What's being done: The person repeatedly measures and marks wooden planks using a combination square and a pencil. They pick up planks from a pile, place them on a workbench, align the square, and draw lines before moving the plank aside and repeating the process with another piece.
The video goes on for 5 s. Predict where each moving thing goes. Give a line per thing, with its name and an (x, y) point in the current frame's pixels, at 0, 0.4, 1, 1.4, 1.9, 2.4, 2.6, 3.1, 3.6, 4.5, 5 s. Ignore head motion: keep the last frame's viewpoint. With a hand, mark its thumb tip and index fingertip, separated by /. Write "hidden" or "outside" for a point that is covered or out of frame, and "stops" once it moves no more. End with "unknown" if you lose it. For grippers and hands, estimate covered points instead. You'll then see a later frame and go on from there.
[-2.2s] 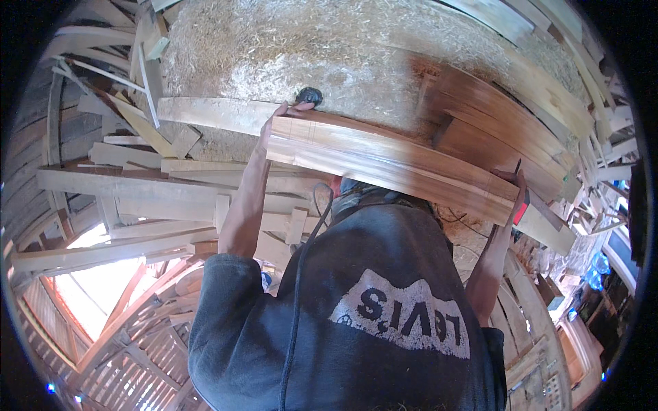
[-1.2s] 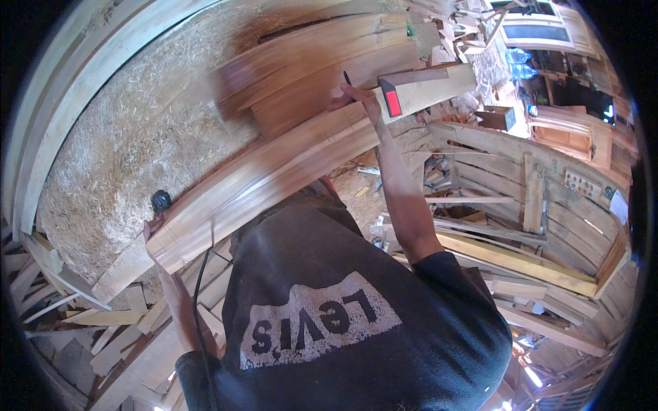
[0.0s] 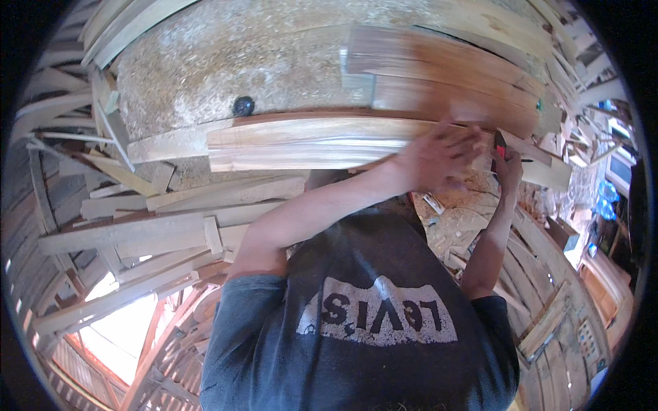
steel square with red handle: (501, 147) (543, 249) (464, 157) (435, 129) (433, 126) (434, 125) (434, 124) (435, 125) (436, 124) (422, 121) (416, 120)
black marking pen: (524, 160) (530, 252) hidden hidden hidden hidden hidden hidden (476, 192) (407, 204) (402, 203)
left hand: (458, 184)/(478, 149) (151, 164)/(147, 159) (418, 186)/(438, 115) (380, 196)/(430, 167) (384, 190)/(429, 166) (386, 190)/(429, 165) (385, 188)/(431, 166) (386, 186)/(430, 165) (387, 186)/(431, 167) (371, 185)/(415, 164) (364, 184)/(408, 161)
right hand: (493, 149)/(503, 151) (540, 239)/(546, 234) (444, 214)/(444, 201) (412, 180)/(401, 170) (410, 180)/(403, 171) (410, 180)/(403, 170) (409, 180)/(402, 171) (410, 180)/(406, 172) (486, 180)/(479, 164) (402, 183)/(399, 173) (398, 181)/(393, 174)

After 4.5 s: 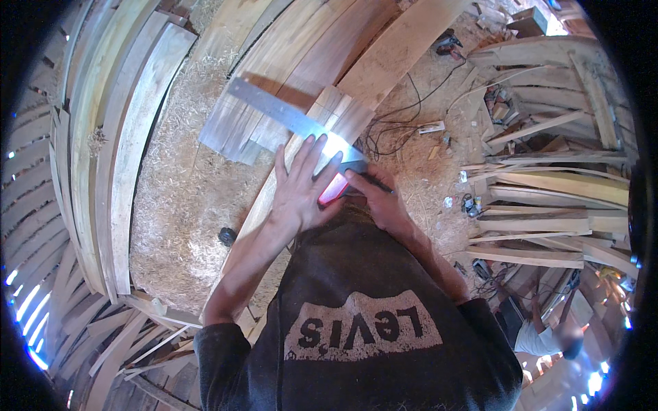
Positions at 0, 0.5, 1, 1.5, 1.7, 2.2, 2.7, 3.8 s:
black marking pen: (374, 182) (370, 186) (369, 185) (395, 173) (390, 148) (366, 154) (387, 170) (365, 185)
right hand: (350, 175)/(344, 169) (346, 177)/(340, 175) (346, 176)/(340, 174) (397, 154)/(391, 146) (376, 135)/(369, 118) (350, 151)/(353, 146) (372, 169)/(382, 163) (341, 175)/(337, 169)

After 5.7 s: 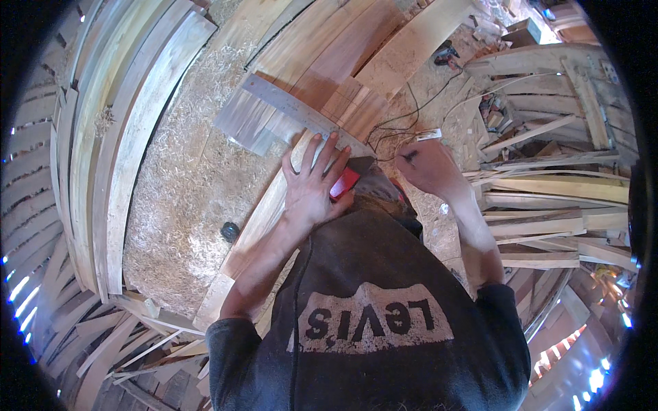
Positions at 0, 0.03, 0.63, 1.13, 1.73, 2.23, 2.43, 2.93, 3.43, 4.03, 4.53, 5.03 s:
steel square with red handle: (311, 120) (311, 120) (422, 25) (250, 224) (270, 241) (271, 243) (269, 244) (270, 243) (270, 245) (280, 250) (277, 253) (271, 245)
black marking pen: (408, 156) (413, 157) (472, 124) (231, 169) (239, 179) (238, 182) (237, 185) (237, 182) (233, 186) (241, 265) (224, 261) (183, 197)
left hand: (350, 193)/(347, 149) (351, 193)/(347, 149) (274, 238)/(248, 224) (240, 320)/(214, 327) (260, 193)/(224, 209) (254, 196)/(224, 211) (258, 195)/(223, 211) (257, 195)/(224, 212) (252, 196)/(227, 209) (252, 195)/(243, 196) (246, 199)/(230, 207) (248, 194)/(231, 205)
right hand: (389, 152)/(393, 150) (396, 156)/(400, 153) (436, 108)/(441, 83) (228, 189)/(223, 184) (240, 195)/(238, 197) (247, 202)/(241, 200) (245, 205)/(240, 203) (248, 203)/(241, 200) (243, 202)/(238, 202) (251, 272)/(250, 263) (240, 268)/(236, 257) (196, 203)/(198, 206)

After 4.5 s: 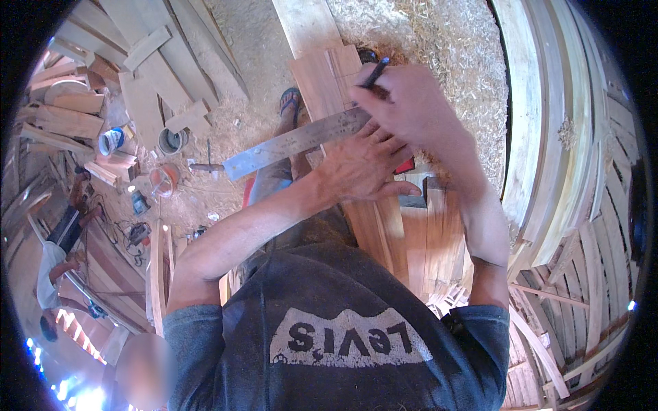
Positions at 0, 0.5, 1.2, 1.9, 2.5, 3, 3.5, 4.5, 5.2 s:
steel square with red handle: (317, 134) (330, 132) (324, 129) (325, 127) (307, 131) (319, 125) (321, 124) (317, 108) (308, 114)
black marking pen: (374, 76) (468, 111) (418, 170) (417, 165) (344, 88) (407, 80) (424, 160) (417, 139) (363, 47)
left hand: (416, 194)/(414, 143) (416, 194)/(414, 143) (409, 193)/(413, 139) (411, 190)/(409, 140) (415, 187)/(411, 141) (416, 183)/(412, 137) (408, 180)/(407, 135) (405, 162)/(403, 116) (413, 158)/(409, 113)
right hand: (350, 94)/(360, 91) (449, 109)/(441, 97) (399, 159)/(401, 144) (405, 159)/(402, 144) (328, 99)/(332, 94) (392, 79)/(394, 78) (394, 156)/(399, 139) (395, 136)/(393, 126) (345, 58)/(351, 58)

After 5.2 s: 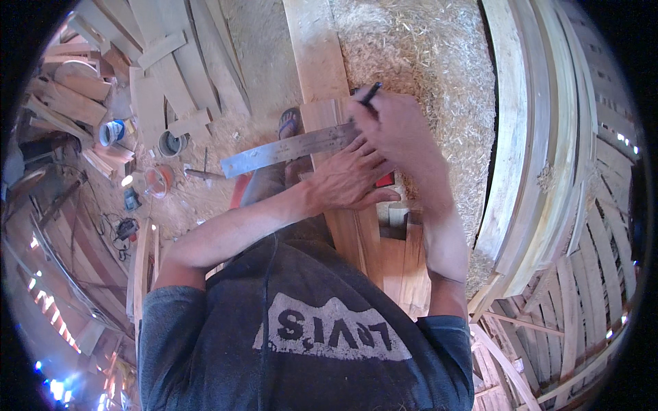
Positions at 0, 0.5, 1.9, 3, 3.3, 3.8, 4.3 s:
steel square with red handle: (308, 144) (322, 139) (458, 117) stops
black marking pen: (367, 98) (416, 111) (409, 331) (383, 303) (385, 282) (388, 284) (469, 309)
pair of planed wooden planks: (366, 222) (366, 222) (387, 218) (352, 227) (346, 220) (360, 217) (471, 238)
left hand: (396, 200)/(398, 159) (396, 198)/(397, 158) (392, 227)/(402, 203) (334, 30)/(329, 43) (325, 55)/(323, 76) (363, 62)/(355, 81) (519, 133)/(494, 141)
right hand: (349, 107)/(355, 105) (411, 110)/(410, 104) (426, 325)/(421, 310) (376, 316)/(378, 301) (379, 296)/(371, 286) (390, 303)/(376, 295) (469, 322)/(469, 315)

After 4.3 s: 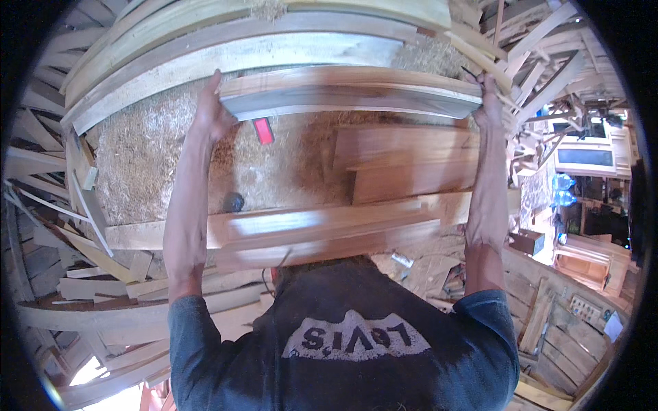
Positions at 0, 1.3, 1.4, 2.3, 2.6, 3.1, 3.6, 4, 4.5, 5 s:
steel square with red handle: (263, 129) (263, 129) (263, 129) (263, 129) (263, 129) (242, 116) (253, 222) (317, 261) (325, 249) (327, 250)
black marking pen: (471, 74) (433, 228) (430, 232) (391, 233) (365, 240) (352, 297) (308, 302) (306, 275) (312, 252) (313, 253)
pair of planed wooden planks: (352, 92) (336, 72) stops
pair of planed wooden planks: (329, 234) (337, 228) (339, 231) (272, 237) (247, 238) (244, 246) stops
left hand: (218, 70)/(246, 81) (214, 244)/(207, 234) (223, 247)/(215, 234) (200, 242)/(198, 235) (183, 237)/(179, 228) (240, 121)/(241, 106) (211, 163)/(215, 161) (294, 264)/(324, 236) (289, 257)/(319, 234) (290, 254)/(321, 236)
right hand: (488, 75)/(478, 73) (416, 225)/(424, 216) (414, 229)/(421, 219) (378, 219)/(379, 220) (350, 228)/(362, 225) (337, 278)/(363, 275) (296, 285)/(324, 274) (299, 265)/(302, 261) (309, 243)/(309, 240) (310, 245)/(310, 240)

